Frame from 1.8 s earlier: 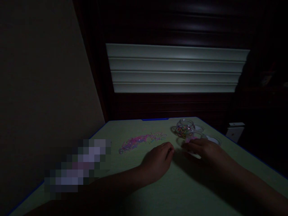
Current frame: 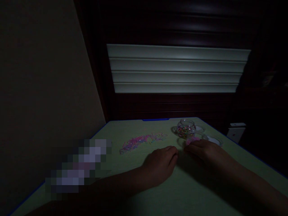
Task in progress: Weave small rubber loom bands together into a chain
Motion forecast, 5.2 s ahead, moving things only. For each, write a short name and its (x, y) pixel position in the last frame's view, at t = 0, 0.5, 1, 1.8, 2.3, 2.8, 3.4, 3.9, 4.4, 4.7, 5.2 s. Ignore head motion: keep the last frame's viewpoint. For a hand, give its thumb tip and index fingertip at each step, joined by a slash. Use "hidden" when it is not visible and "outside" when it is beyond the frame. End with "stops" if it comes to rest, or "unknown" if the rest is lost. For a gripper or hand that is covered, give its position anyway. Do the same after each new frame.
thin loom band chain: (181, 150) (186, 142) (189, 142) (186, 143) (181, 149) (184, 152) stops
left hand: (177, 157)/(177, 159) (175, 157)/(176, 160) (175, 158)/(176, 161) (175, 158)/(177, 160) (176, 157)/(177, 159) (168, 151)/(169, 154) (152, 145)/(157, 141) (153, 147)/(156, 146) (154, 145)/(161, 140) (154, 146)/(158, 144) (155, 146)/(159, 144)
right hand: (192, 152)/(189, 157) (199, 140)/(195, 138) (207, 137)/(205, 140) (201, 140)/(197, 139) (191, 152)/(188, 155) (190, 157)/(190, 162) (189, 158)/(190, 163) stops

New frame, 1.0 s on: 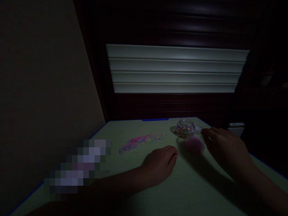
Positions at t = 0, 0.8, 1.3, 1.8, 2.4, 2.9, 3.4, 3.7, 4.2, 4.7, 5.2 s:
thin loom band chain: (190, 141) (186, 142) (182, 148) (185, 150) stops
left hand: (176, 157)/(176, 159) (176, 157)/(178, 159) (177, 156)/(178, 158) (169, 150)/(169, 153) (153, 145)/(157, 140) (154, 146)/(156, 145) (155, 145)/(161, 139) (154, 145)/(159, 143) stops
right hand: (207, 136)/(205, 139) (202, 139)/(197, 138) (192, 151)/(189, 154) (191, 155)/(191, 161) stops

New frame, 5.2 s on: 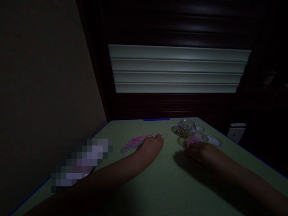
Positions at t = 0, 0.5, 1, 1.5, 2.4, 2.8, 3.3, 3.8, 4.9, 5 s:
thin loom band chain: (184, 152) (183, 152) (183, 152) (182, 147) (180, 150) (180, 150) (181, 148) (181, 148) (188, 142) (189, 142)
left hand: (154, 144)/(158, 143) (154, 144)/(159, 143) (157, 144)/(162, 142) (174, 149)/(175, 151) (179, 149)/(177, 150) (180, 149)/(177, 151) (179, 150)/(177, 151) stops
right hand: (189, 158)/(189, 163) (190, 157)/(189, 162) (189, 157)/(189, 162) (190, 151)/(188, 154) (188, 158)/(188, 159) (191, 154)/(190, 159) (190, 151)/(189, 156) (190, 151)/(188, 154) (205, 138)/(202, 137) (206, 138)/(203, 138)

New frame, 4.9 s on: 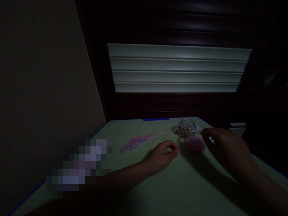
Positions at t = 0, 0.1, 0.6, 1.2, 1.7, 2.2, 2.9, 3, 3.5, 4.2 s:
thin loom band chain: (190, 141) (190, 141) (190, 141) (187, 142) (184, 146) (184, 150) stops
left hand: (178, 150)/(177, 152) (179, 151)/(177, 152) (179, 150)/(176, 152) (179, 150)/(177, 152) (179, 150)/(178, 152) (180, 151)/(178, 153) (156, 143)/(161, 142) (153, 143)/(158, 140) (151, 146)/(154, 142) (153, 145)/(155, 144)
right hand: (207, 136)/(204, 136) (208, 136)/(205, 137) (207, 137)/(205, 138) (201, 139)/(198, 138) (193, 148)/(193, 153) (195, 156)/(194, 161) (192, 156)/(193, 162) (193, 156)/(192, 161) (192, 157)/(191, 161) (190, 157)/(191, 162)

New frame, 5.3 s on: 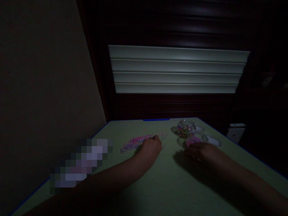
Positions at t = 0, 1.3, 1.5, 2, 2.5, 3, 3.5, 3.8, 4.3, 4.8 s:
thin loom band chain: (184, 152) (184, 147) (184, 144) (186, 140) (180, 147) (180, 149) (181, 148) (182, 148) (182, 148) (186, 143)
left hand: (152, 146)/(155, 143) (163, 150)/(167, 148) (169, 151)/(172, 152) (171, 149)/(172, 153) (174, 150)/(175, 154) (176, 153)/(177, 156) stops
right hand: (189, 157)/(190, 162) (190, 150)/(188, 154) (191, 147)/(189, 149) (193, 145)/(189, 143) (190, 151)/(186, 151) (189, 155)/(187, 157) (190, 153)/(189, 158) (190, 152)/(188, 157) (189, 151)/(187, 155) (198, 141)/(195, 139)

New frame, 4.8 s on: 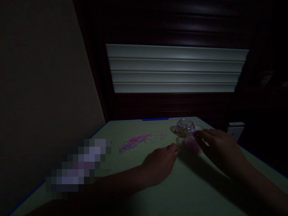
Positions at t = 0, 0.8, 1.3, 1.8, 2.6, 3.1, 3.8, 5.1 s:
thin loom band chain: (186, 142) (190, 141) (190, 141) (189, 141) (182, 146) (183, 148) (185, 147) (185, 147)
left hand: (176, 153)/(177, 155) (176, 153)/(178, 156) (176, 153)/(178, 156) (176, 154)/(178, 156) (176, 153)/(177, 157) (176, 154)/(179, 157) (151, 145)/(155, 142) (151, 146)/(154, 143)
right hand: (198, 139)/(195, 137) (206, 137)/(206, 141) (205, 137)/(203, 139) (204, 137)/(201, 136) (193, 144)/(191, 145) (191, 151)/(190, 155) stops

